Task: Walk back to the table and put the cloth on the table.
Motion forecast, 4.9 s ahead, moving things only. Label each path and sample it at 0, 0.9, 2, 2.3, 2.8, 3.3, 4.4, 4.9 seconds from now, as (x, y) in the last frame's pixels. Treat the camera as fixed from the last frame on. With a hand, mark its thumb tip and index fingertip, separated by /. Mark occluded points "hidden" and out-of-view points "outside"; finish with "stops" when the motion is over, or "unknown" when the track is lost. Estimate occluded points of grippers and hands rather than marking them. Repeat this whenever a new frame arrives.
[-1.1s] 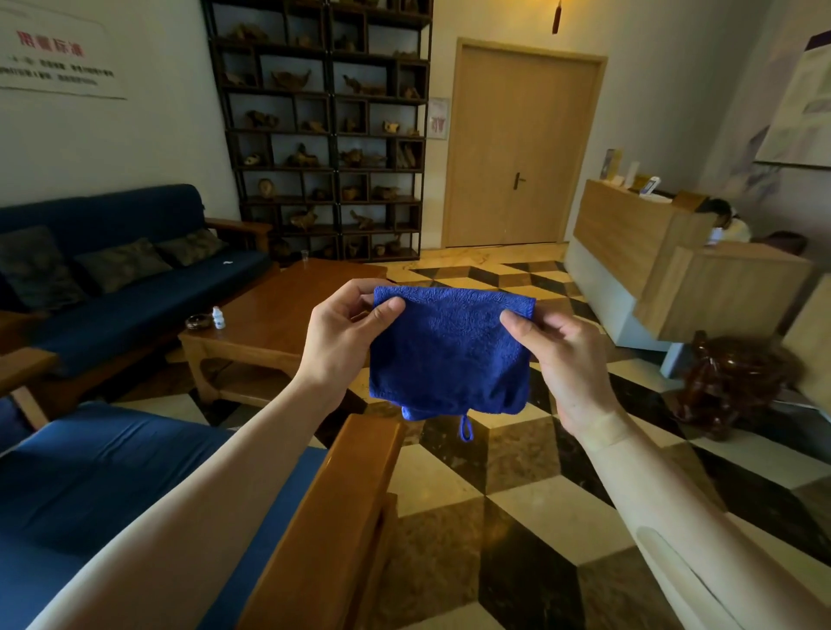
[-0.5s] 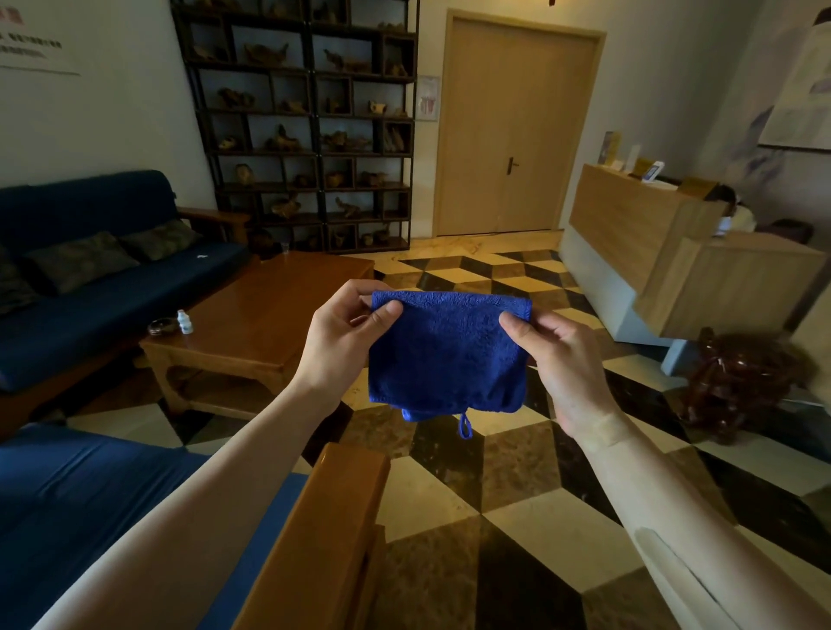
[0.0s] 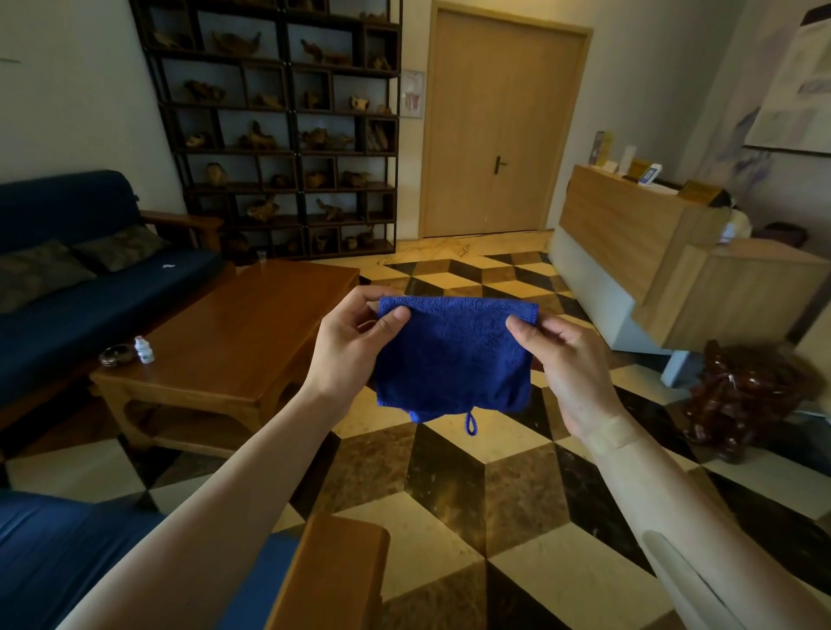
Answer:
folded blue cloth: (456, 356) (485, 243) (422, 199) (423, 184) (404, 176) (389, 167) (404, 160) (382, 154)
left hand: (400, 307)/(403, 297) (454, 219)/(453, 213) (404, 183)/(405, 180) (406, 172)/(407, 169) (389, 166)/(390, 162) (377, 159)/(378, 155) (393, 152)/(394, 149) (373, 147)/(373, 145)
right hand: (515, 315)/(506, 313) (514, 220)/(509, 219) (442, 183)/(441, 183) (439, 172)/(439, 172) (417, 166)/(417, 165) (403, 160)/(403, 158) (415, 152)/(415, 150) (393, 148)/(392, 147)

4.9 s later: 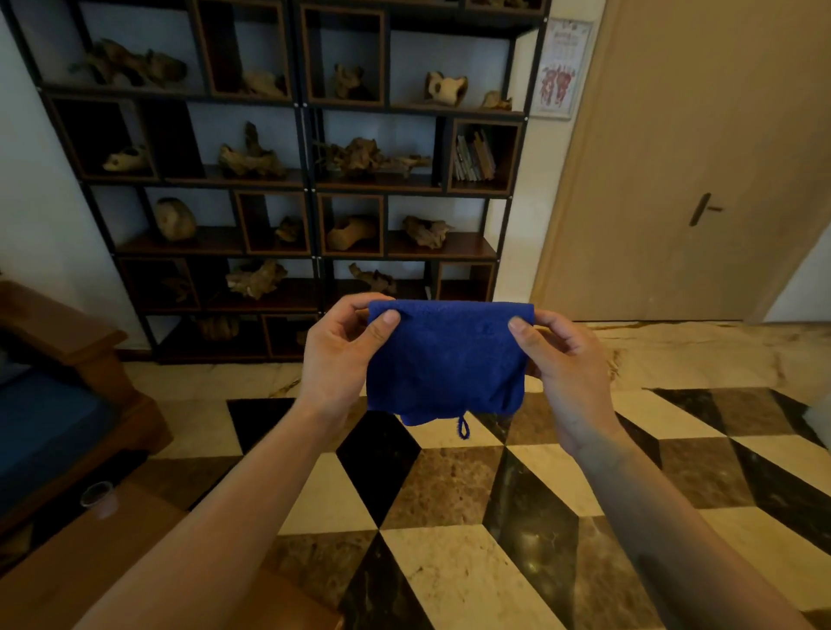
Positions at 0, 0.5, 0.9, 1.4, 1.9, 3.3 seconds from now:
folded blue cloth: (448, 360) (309, 323) (227, 315) (104, 362) (80, 417) outside
left hand: (391, 315)/(395, 300) (241, 295)/(241, 282) (147, 302)/(142, 289) outside outside outside
right hand: (519, 321)/(517, 311) (352, 281)/(348, 276) (263, 263)/(257, 263) (148, 297)/(137, 295) (124, 355)/(111, 357) (265, 613)/(262, 606)

